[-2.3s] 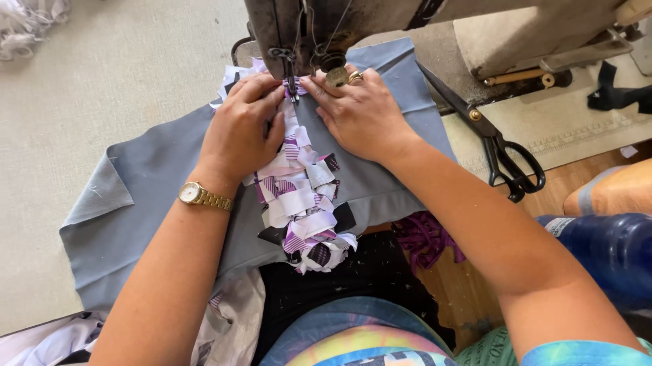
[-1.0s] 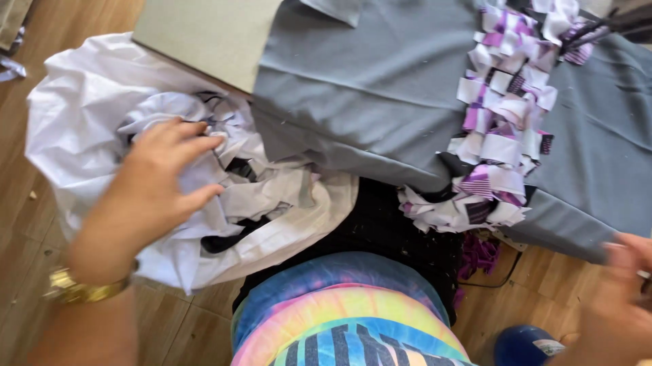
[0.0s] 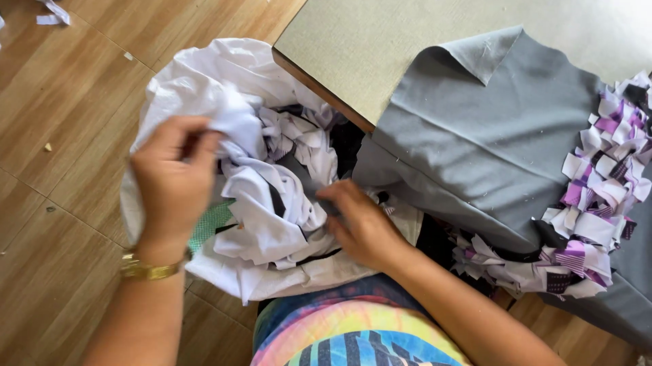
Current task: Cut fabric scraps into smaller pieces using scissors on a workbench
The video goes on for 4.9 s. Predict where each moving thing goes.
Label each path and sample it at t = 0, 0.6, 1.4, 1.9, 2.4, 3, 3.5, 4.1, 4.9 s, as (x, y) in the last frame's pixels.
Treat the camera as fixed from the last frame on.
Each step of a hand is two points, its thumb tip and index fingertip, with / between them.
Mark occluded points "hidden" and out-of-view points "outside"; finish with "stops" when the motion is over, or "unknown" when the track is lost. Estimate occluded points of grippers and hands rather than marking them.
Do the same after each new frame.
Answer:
gray fabric mat with sewn-on scraps: (560, 173) (560, 173) (560, 173) (560, 173) (560, 173) (537, 175) (594, 200) (573, 187) (560, 173)
large white fabric scrap: (236, 127) (222, 150) (192, 201) (261, 205) (275, 144) stops
left hand: (219, 134)/(214, 128) (163, 153)/(177, 149) (50, 188)/(47, 212) (257, 181)/(240, 194) (353, 189)/(353, 147) (417, 208)/(400, 184) (557, 205)/(541, 188) outside (577, 201)/outside
right hand: (328, 216)/(320, 198) (302, 216)/(299, 211) (346, 242)/(351, 233) (299, 248)/(292, 220) (577, 346)/(574, 321) outside (506, 296)/(506, 286) (487, 294)/(478, 278) outside

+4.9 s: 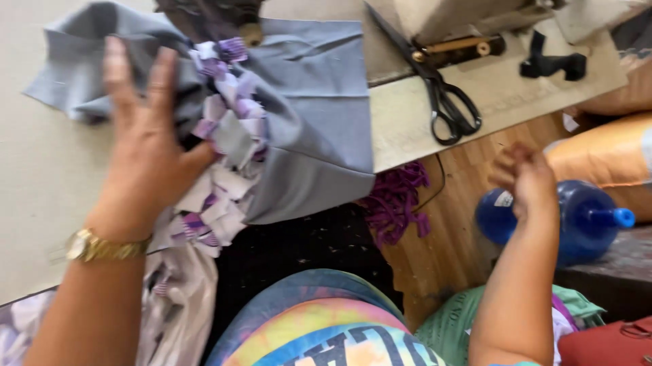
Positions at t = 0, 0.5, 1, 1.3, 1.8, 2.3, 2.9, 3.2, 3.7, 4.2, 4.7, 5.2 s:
gray fabric mat with sewn-on scraps: (229, 117) (263, 111) stops
white sack of fabric scraps: (132, 315) (132, 315) (132, 315) (132, 315) (132, 315) outside outside outside outside outside outside outside
purple, black and white patterned fabric piece: hidden hidden hidden hidden hidden hidden hidden hidden (49, 352) outside outside outside
right hand: (518, 146)/(515, 146) (536, 91)/(531, 78) (536, 121)/(518, 113) (305, 224)/(290, 218) (273, 234)/(267, 200) (202, 342)/(135, 309) outside (62, 318)/(49, 311) (88, 322)/(84, 322) unknown

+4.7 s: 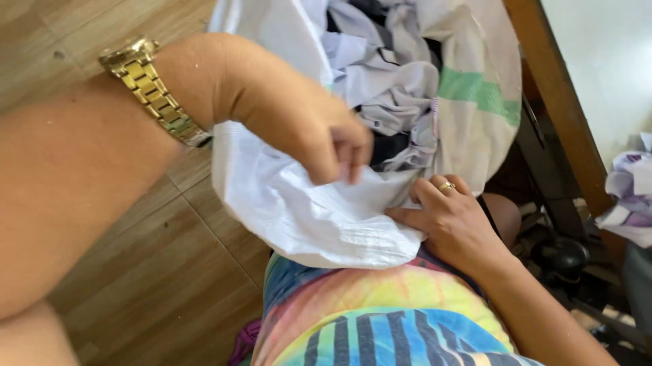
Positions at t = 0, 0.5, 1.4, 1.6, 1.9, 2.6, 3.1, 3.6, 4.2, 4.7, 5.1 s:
white sack of fabric scraps: (367, 127) (364, 107) (408, 71) stops
purple, black and white patterned fabric piece: (428, 104) (425, 110) outside outside outside outside outside outside outside outside outside
left hand: (314, 169)/(340, 181) (392, 107)/(412, 105) (567, 142)/(555, 112) (612, 84)/(561, 124) outside outside/(635, 101) (593, 182)/(596, 144) outside (574, 72)/(617, 40) (600, 2)/outside outside
right hand: (416, 215)/(385, 212) (466, 241)/(448, 204) outside outside outside outside outside outside outside (650, 364)/outside outside

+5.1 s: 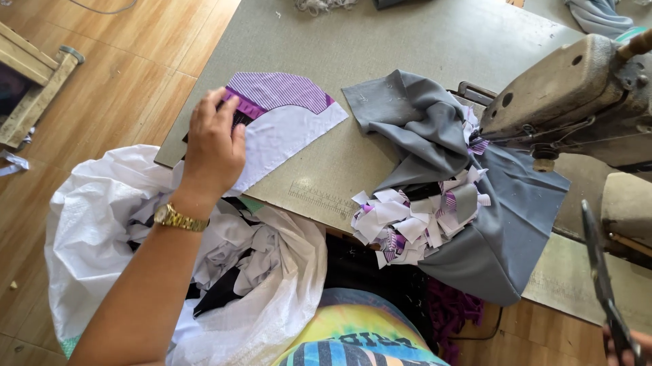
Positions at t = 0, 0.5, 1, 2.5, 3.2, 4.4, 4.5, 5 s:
purple, black and white patterned fabric piece: (273, 124) (274, 119) (278, 135) (285, 141) stops
black tailor scissors: (603, 285) (461, 255) (310, 216) (306, 203) (273, 194) (228, 208) (228, 217) (222, 218)
left hand: (239, 124)/(236, 98) (240, 128)/(237, 103) (262, 158)/(244, 117) (234, 145)/(235, 111) (231, 172)/(214, 140) (231, 183)/(228, 169) stops
right hand: (612, 332)/(594, 309) (543, 315)/(515, 303) (455, 254)/(420, 259) (410, 235)/(400, 251) (404, 246)/(398, 252) (382, 283)/(381, 291) (360, 284)/(366, 291) (331, 278)/(343, 276)

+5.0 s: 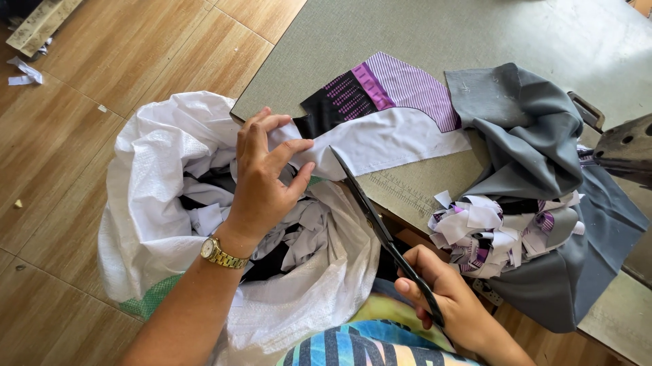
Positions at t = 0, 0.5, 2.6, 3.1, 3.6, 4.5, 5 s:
purple, black and white patterned fabric piece: (375, 120) (373, 121) (362, 122) (362, 122) (362, 122) (366, 121) (360, 119)
black tailor scissors: (379, 226) (367, 204) (500, 207) (505, 207) (497, 207) (497, 203) (496, 201)
right hand: (395, 281)/(404, 280) (383, 252)/(391, 255) (511, 250)/(497, 251) (527, 250)/(505, 252) (519, 251)/(496, 250) (503, 247)/(504, 259) (498, 247)/(499, 252)

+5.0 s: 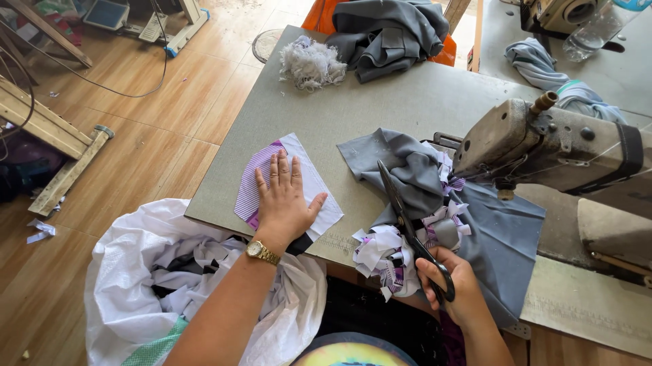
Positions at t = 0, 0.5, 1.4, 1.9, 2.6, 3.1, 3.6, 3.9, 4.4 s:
black tailor scissors: (404, 224) (381, 273) (348, 280) (343, 273) (338, 264) (330, 253) (323, 243) (320, 241) (302, 218)
left hand: (326, 193)/(292, 156) (286, 219)/(259, 181) (277, 230)/(249, 184) (276, 231)/(249, 185) (277, 231)/(249, 185) (281, 233)/(248, 184) stops
right hand: (418, 260)/(424, 264) (403, 320)/(402, 323) (366, 322)/(374, 320) (354, 313)/(368, 315) (352, 309)/(363, 310) (342, 290)/(357, 296) (332, 277)/(347, 282) (325, 274)/(344, 278) (307, 248)/(325, 253)

